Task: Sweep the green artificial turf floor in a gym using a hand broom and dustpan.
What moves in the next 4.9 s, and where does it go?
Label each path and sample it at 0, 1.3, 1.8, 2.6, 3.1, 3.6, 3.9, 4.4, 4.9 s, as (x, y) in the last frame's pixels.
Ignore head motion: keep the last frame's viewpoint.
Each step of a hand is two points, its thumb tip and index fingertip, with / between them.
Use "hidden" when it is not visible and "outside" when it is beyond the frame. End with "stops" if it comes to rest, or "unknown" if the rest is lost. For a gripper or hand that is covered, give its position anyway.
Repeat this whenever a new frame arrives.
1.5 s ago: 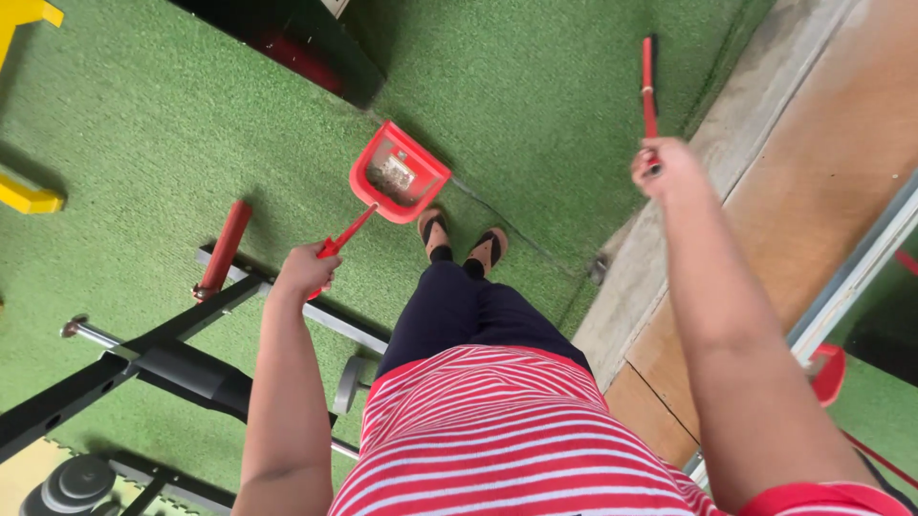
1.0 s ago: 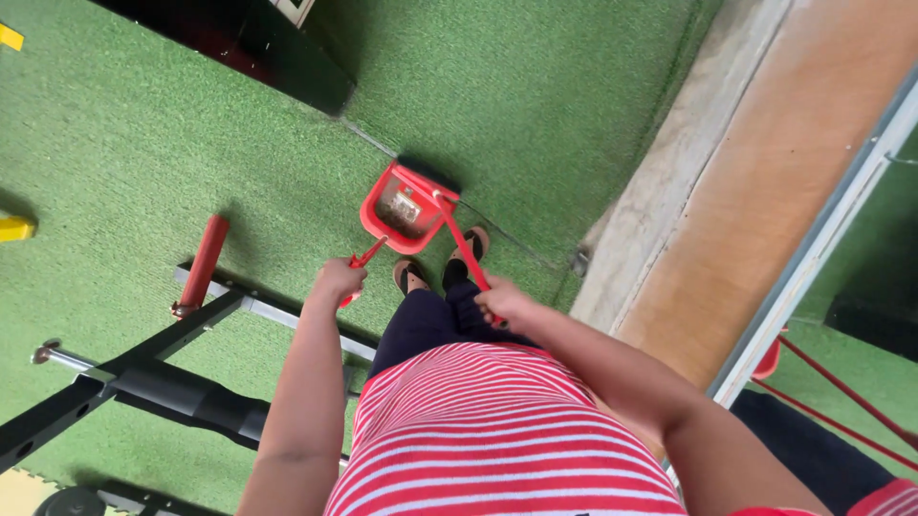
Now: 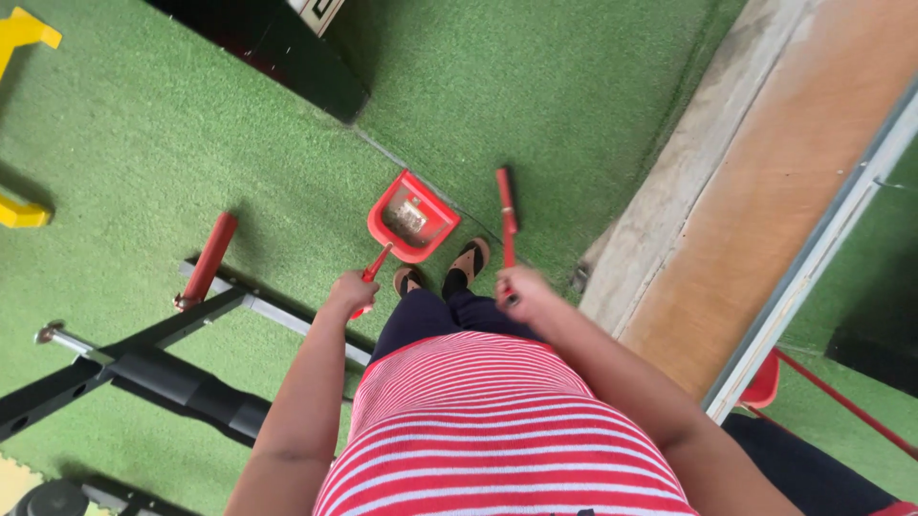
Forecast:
red long-handled dustpan: (410, 221) (453, 44) (453, 14) outside outside outside (414, 1) (382, 33) (379, 52)
red broom with black bristles: (509, 232) outside outside outside outside outside outside outside outside
left hand: (376, 286)/(371, 289) (408, 108)/(405, 115) (414, 71)/(411, 81) (400, 73)/(396, 85) (434, 46)/(432, 62) (437, 45)/(434, 59) (437, 88)/(434, 96) (409, 89)/(414, 101) (408, 108)/(415, 120)
right hand: (498, 275)/(505, 274) (663, 45)/(668, 38) (549, 79)/(549, 67) outside outside outside outside outside outside

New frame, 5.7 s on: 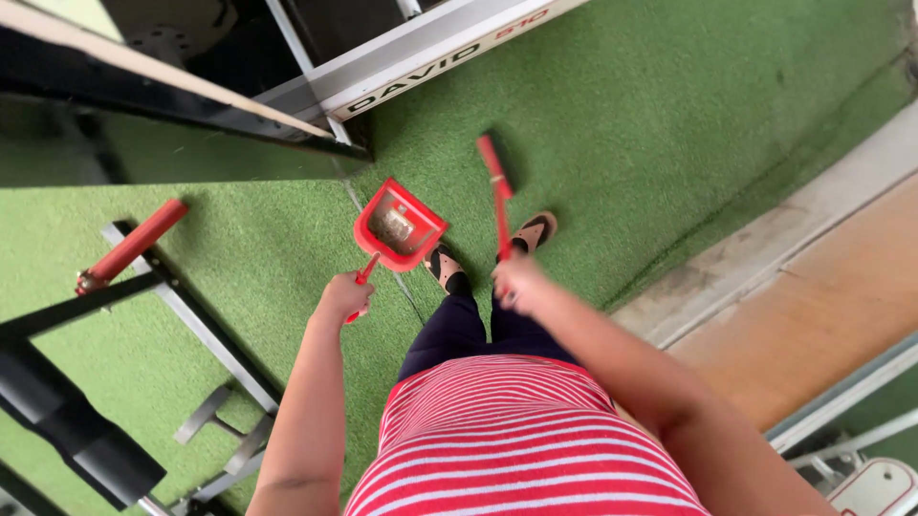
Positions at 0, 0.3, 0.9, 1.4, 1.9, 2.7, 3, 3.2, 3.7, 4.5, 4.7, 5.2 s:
red long-handled dustpan: (396, 231) (410, 230) (552, 164) (648, 143) (643, 151) (646, 155) (652, 165) (646, 190) (634, 225) (615, 278) (614, 298) (593, 311)
red broom with black bristles: (501, 205) (447, 259) (739, 184) (729, 186) (730, 196) (660, 213) (640, 214) (640, 267) (636, 316) (521, 445) (491, 454) (574, 335)
left hand: (372, 288)/(366, 294) (382, 275)/(375, 283) (486, 206)/(479, 208) (593, 175)/(587, 176) (589, 178)/(583, 173) (599, 165)/(588, 152) (612, 160)/(601, 155) (605, 161)/(601, 159) (602, 192)/(595, 188) (613, 216)/(610, 212) (610, 246)/(608, 247) (597, 263)/(596, 256)
right hand: (495, 270)/(502, 262) (500, 290)/(494, 281) (764, 245)/(757, 237) (685, 228)/(689, 229) (758, 263)/(741, 248) (612, 239)/(623, 240) (604, 279)/(603, 273) (599, 327)/(595, 323) (583, 302)/(588, 303) (474, 450)/(471, 450) (475, 434)/(472, 435) (530, 342)/(527, 343)

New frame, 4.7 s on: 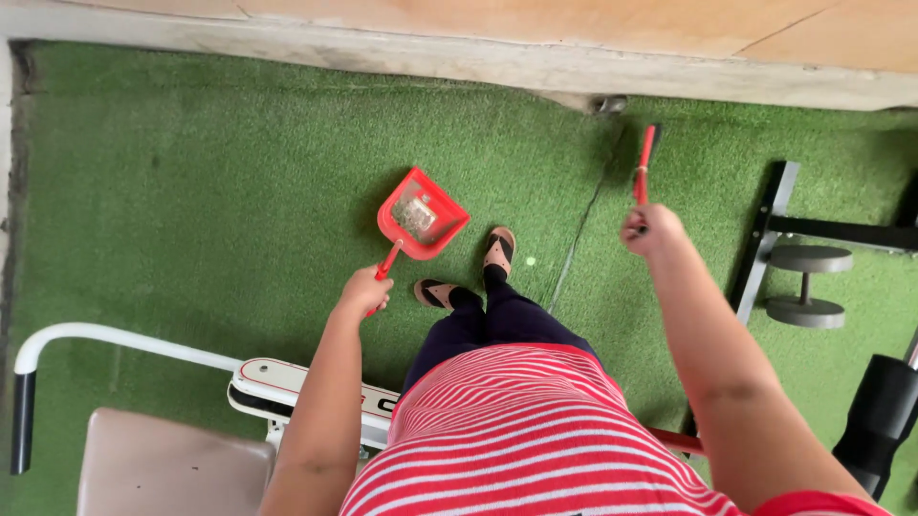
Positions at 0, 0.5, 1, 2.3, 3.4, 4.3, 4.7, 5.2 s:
red long-handled dustpan: (417, 219) (443, 213) (446, 216) (353, 167) (275, 110) (181, 123) (163, 184) (151, 241)
red broom with black bristles: (643, 175) (477, 250) (597, 158) (585, 146) (380, 136) (210, 150) (131, 164) (80, 117)
left hand: (391, 282)/(391, 270) (409, 266)/(405, 262) (421, 280)/(416, 273) (317, 223)/(318, 224) (216, 157)/(220, 158) (156, 174)/(165, 179) (168, 270)/(170, 264) (191, 302)/(197, 295)
right hand: (633, 209)/(637, 210) (515, 287)/(517, 282) (592, 216)/(597, 211) (623, 183)/(626, 188) (433, 210)/(433, 198) (232, 210)/(237, 199) (203, 203)/(197, 169) (146, 129)/(133, 114)

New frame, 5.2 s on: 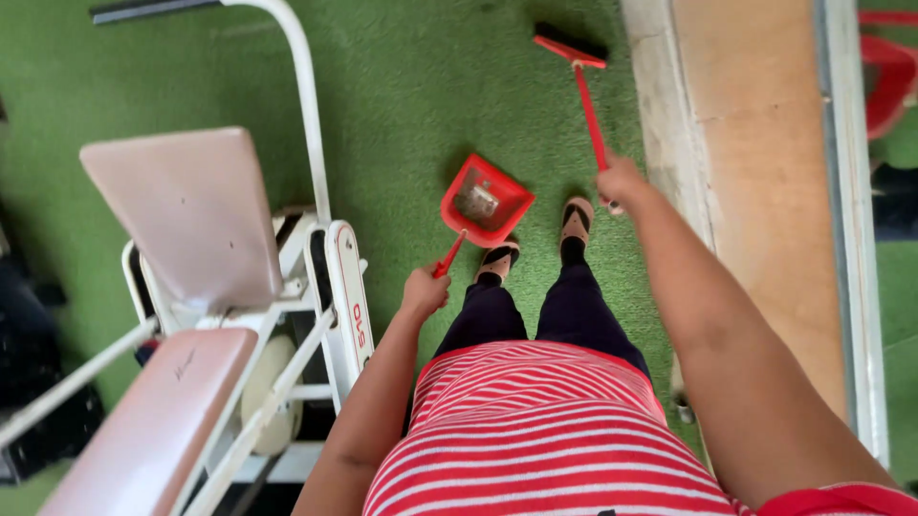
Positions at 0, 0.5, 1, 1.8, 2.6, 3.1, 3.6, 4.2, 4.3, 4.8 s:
red long-handled dustpan: (482, 205) (484, 211) (470, 245) (429, 324) (410, 373) (403, 381) (392, 393) (398, 383) (399, 379) (403, 250)
red broom with black bristles: (587, 100) (546, 214) (558, 16) (463, 339) (405, 255) (421, 364) (361, 240) (424, 398) (428, 377) (438, 79)
left hand: (446, 279)/(446, 266) (473, 273)/(469, 266) (473, 356)/(461, 345) (446, 395)/(446, 390) (432, 440)/(434, 435) (422, 442)/(425, 440) (424, 446)/(430, 444) (426, 438)/(428, 435) (426, 436)/(430, 432) (414, 331)/(416, 328)
right hand: (598, 179)/(603, 147) (638, 242)/(620, 223) (606, 59)/(607, 49) (524, 329)/(514, 317) (448, 287)/(449, 284) (469, 357)/(458, 340) (402, 263)/(399, 256) (480, 396)/(466, 379) (492, 372)/(472, 353) (498, 95)/(492, 83)

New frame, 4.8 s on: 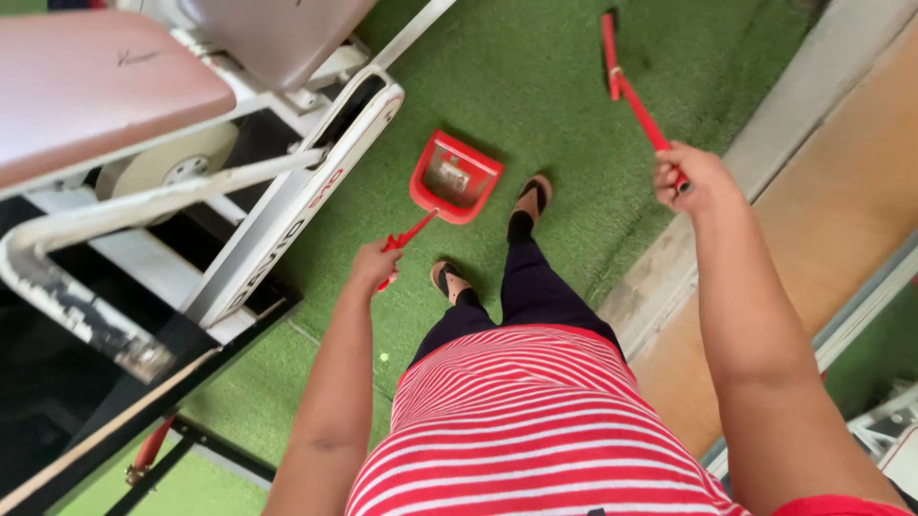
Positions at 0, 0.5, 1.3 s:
red long-handled dustpan: (453, 182) (517, 121) (618, 49)
red broom with black bristles: (631, 97) (595, 107) (786, 60)
left hand: (400, 252)/(400, 250) (471, 181)/(466, 185) (539, 83)/(537, 72)
right hand: (657, 157)/(660, 143) (576, 201)/(584, 174) (759, 144)/(760, 130)

